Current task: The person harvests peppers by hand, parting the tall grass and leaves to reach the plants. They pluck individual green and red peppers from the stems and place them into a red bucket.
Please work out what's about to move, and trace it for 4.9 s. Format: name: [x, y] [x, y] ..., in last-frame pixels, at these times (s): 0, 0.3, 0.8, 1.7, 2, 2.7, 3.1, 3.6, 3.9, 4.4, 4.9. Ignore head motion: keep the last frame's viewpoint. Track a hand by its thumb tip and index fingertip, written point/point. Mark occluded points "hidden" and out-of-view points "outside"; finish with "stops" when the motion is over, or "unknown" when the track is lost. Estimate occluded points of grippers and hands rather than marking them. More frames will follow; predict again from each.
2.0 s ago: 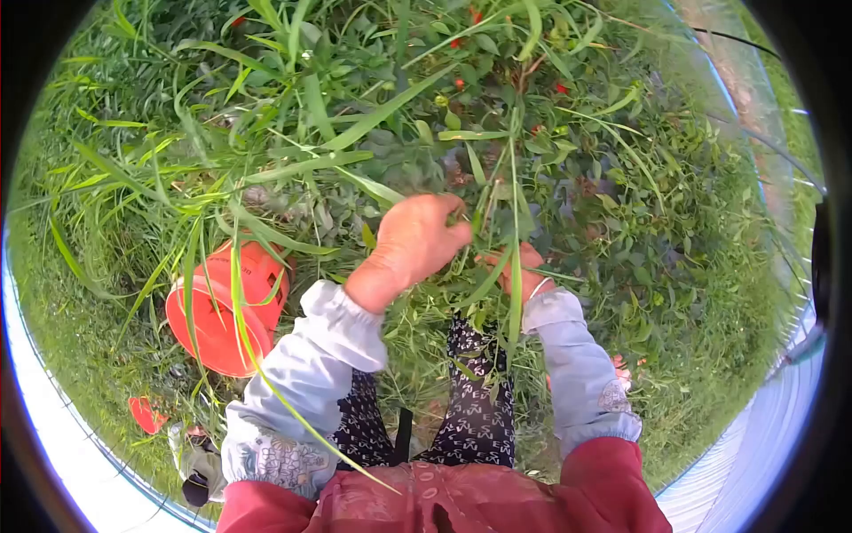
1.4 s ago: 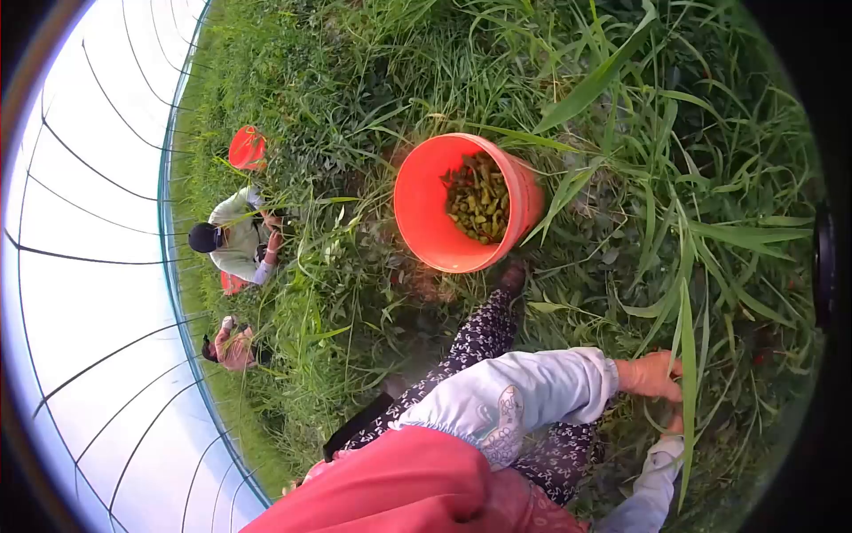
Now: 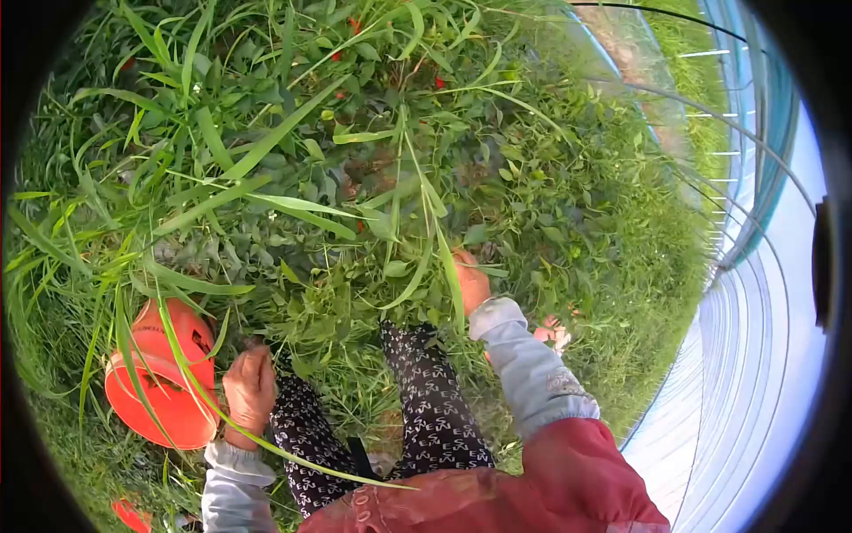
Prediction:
handful of green and red peppers: hidden hidden hidden [458, 176] [482, 173] [457, 183] [454, 176] [435, 125] [427, 122] hidden hidden
left hand: [265, 363]/[263, 351] [469, 191]/[478, 171] [433, 245]/[433, 235] [420, 247]/[421, 235] [413, 234]/[409, 224] [439, 203]/[432, 189] [442, 200]/[434, 198] [432, 226]/[433, 212] [434, 228]/[434, 218] [436, 200]/[436, 175] [457, 149]/[476, 132]
right hand: [451, 279]/[444, 259] [435, 278]/[431, 252] [497, 183]/[488, 174] [441, 181]/[442, 175] [475, 168]/[469, 169] [448, 181]/[439, 188] [447, 169]/[440, 177] [427, 124]/[424, 125] [418, 121]/[428, 112] [443, 129]/[438, 127] [453, 155]/[451, 154]

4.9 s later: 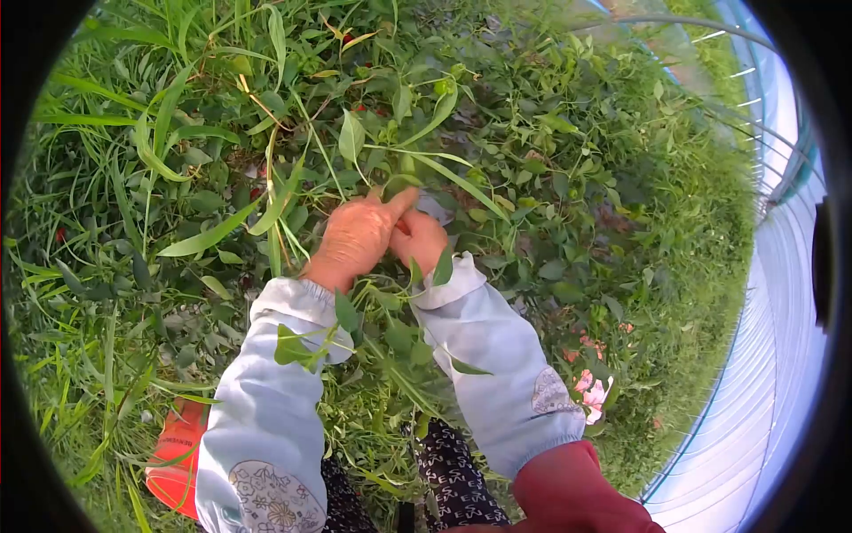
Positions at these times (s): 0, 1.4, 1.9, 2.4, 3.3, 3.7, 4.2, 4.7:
handful of green and red peppers: hidden [448, 85] [421, 139] [393, 186] [376, 247] [357, 271] [391, 279] [394, 297]
handful of mostly green peppers: hidden hidden hidden hidden [339, 221] [354, 199] [371, 177] [386, 159]
left hand: [384, 223]/[404, 185] [363, 268]/[365, 250] [380, 236]/[404, 210] [411, 7]/outside [349, 228]/[345, 211] [435, 165]/[437, 151] [376, 149]/[374, 140] [377, 174]/[385, 162]
right hand: [384, 231]/[388, 224] [413, 88]/[441, 51] [401, 138]/[413, 114] [379, 185]/[378, 160] [356, 254]/[357, 232] [332, 274]/[337, 252] [391, 268]/[384, 260] [401, 289]/[394, 277]

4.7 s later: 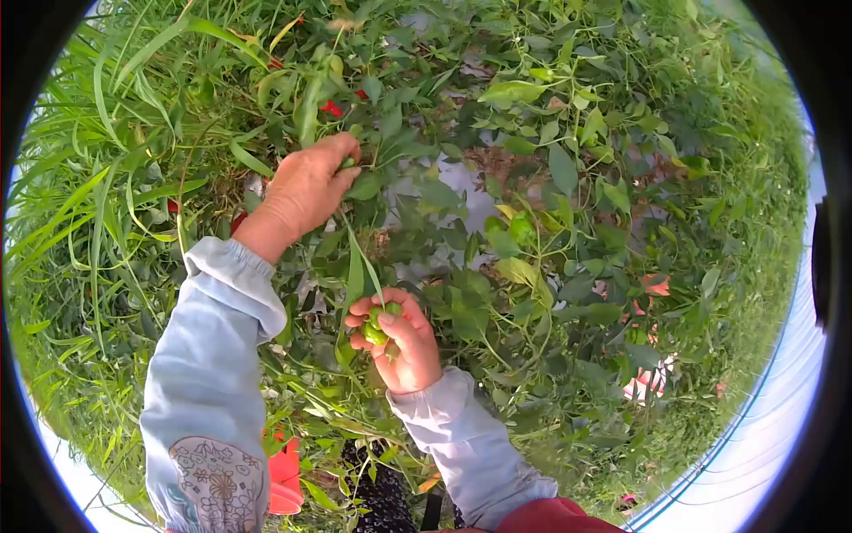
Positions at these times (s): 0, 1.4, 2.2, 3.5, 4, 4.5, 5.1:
handful of green and red peppers: [379, 324] [323, 353] [342, 326] [298, 348] stops
handful of mostly green peppers: [350, 153] hidden hidden [198, 164] hidden hidden hidden
left hand: [345, 174]/[350, 157] [198, 249]/[166, 201] [358, 381]/[355, 369] [210, 170]/[208, 146] [258, 276]/[257, 266] [232, 250]/[237, 254] [239, 221]/[242, 219]
right hand: [386, 313]/[380, 298] [325, 347]/[313, 322] [346, 300]/[340, 291] [297, 339]/[293, 319] [293, 348]/[288, 329] [295, 342]/[293, 323] [296, 340]/[292, 323]

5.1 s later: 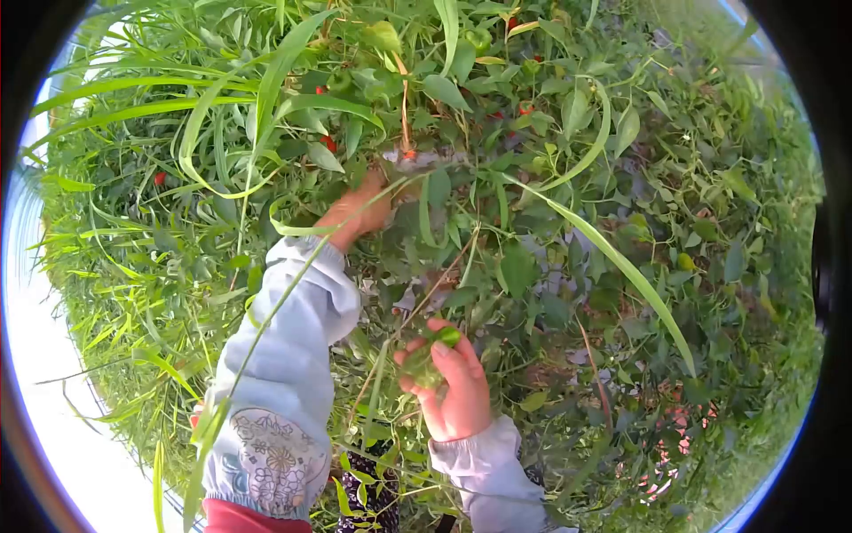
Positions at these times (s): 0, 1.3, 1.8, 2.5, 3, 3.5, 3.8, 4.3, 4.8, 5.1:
handful of green and red peppers: [429, 357] [400, 356] [409, 356] [403, 372] [539, 250] [383, 255] [369, 357] [436, 321] [513, 393] [488, 419]
handful of mostly green peppers: hidden [306, 196] [325, 71] hidden hidden hidden [286, 225] [267, 292] [368, 136] [450, 47]
left hand: [392, 185]/[393, 185] [312, 183]/[312, 162] [352, 67]/[332, 75] [265, 123]/[275, 118] [282, 193]/[293, 182] [293, 222]/[299, 205] [304, 240]/[307, 236] [288, 293]/[297, 287] [520, 66]/[501, 64] [484, 12]/[481, 27]
right hand: [439, 346]/[432, 324] [413, 346]/[411, 323] [422, 341]/[415, 319] [419, 359]/[411, 333] [508, 257]/[524, 204] [379, 301]/[371, 256] [350, 390]/[347, 355] [398, 345]/[410, 294] [476, 407]/[474, 378] [473, 436]/[469, 412]

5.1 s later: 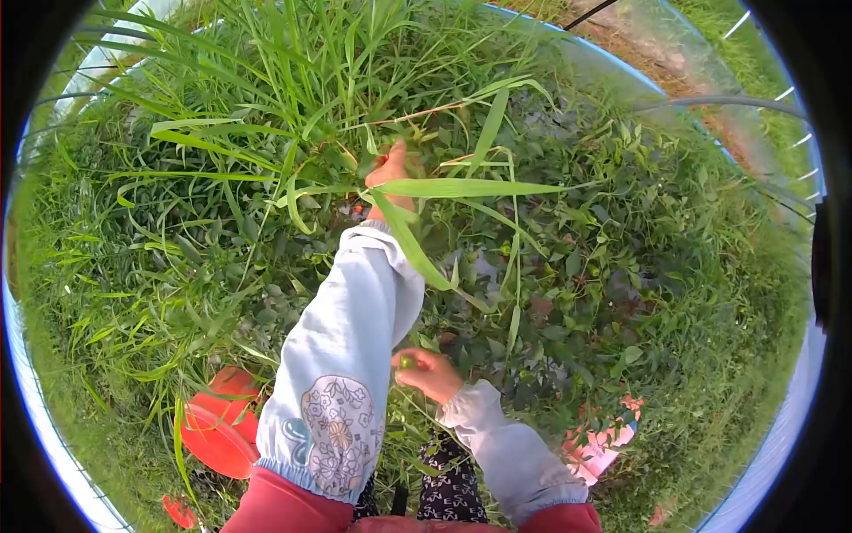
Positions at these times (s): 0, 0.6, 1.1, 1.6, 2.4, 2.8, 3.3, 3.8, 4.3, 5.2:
handful of green and red peppers: [406, 362] [403, 398] [268, 478] [180, 489] hidden hidden hidden hidden hidden hidden
handful of mostly green peppers: [381, 161] [313, 296] [249, 491] [205, 484] hidden hidden hidden hidden hidden hidden
left hand: [398, 143]/[398, 147] [307, 269]/[322, 276] [237, 485]/[252, 475] [193, 481]/[198, 470] [218, 469]/[223, 464] [212, 471]/[217, 467] [223, 474]/[228, 472] [287, 417]/[289, 409] [438, 238]/[443, 220] [434, 308]/[438, 295]
right hand: [398, 373]/[394, 359] [400, 395]/[400, 380] [260, 471]/[257, 454] [177, 497]/[190, 470] [324, 511]/[328, 499] [313, 519]/[312, 507] [322, 501]/[321, 491] [332, 229]/[329, 215] [421, 305]/[427, 295] [437, 231]/[443, 237]

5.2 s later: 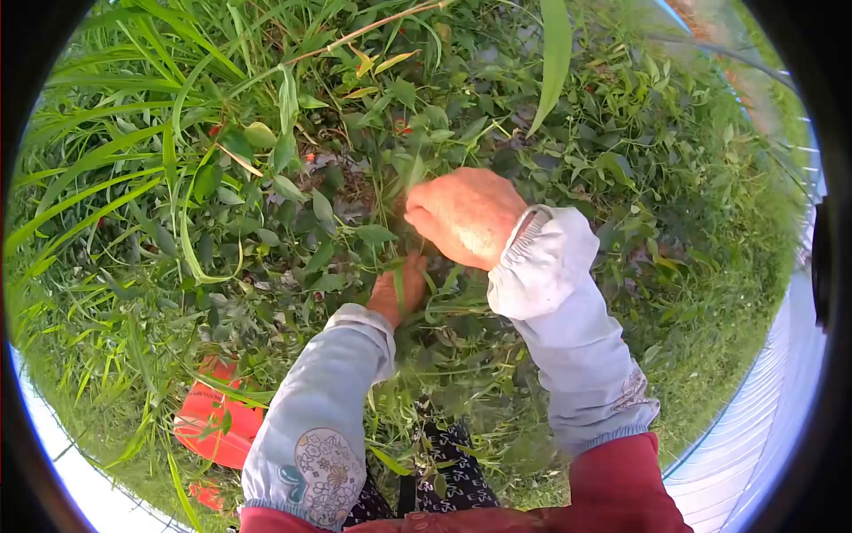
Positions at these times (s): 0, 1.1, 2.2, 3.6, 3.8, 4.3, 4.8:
red pepper: hidden hidden hidden [434, 132] [450, 143] [440, 182] [444, 182]
left hand: [418, 279]/[422, 260] [423, 165]/[428, 147] [456, 213]/[462, 194] [444, 264]/[442, 252] [435, 231]/[430, 223] [422, 129]/[415, 128] [430, 127]/[417, 122]
right hand: [419, 217]/[429, 221] [438, 228]/[437, 196] [427, 217]/[431, 192] [435, 114]/[436, 117] [461, 123]/[455, 126] [443, 158]/[447, 147] [451, 159]/[449, 148]

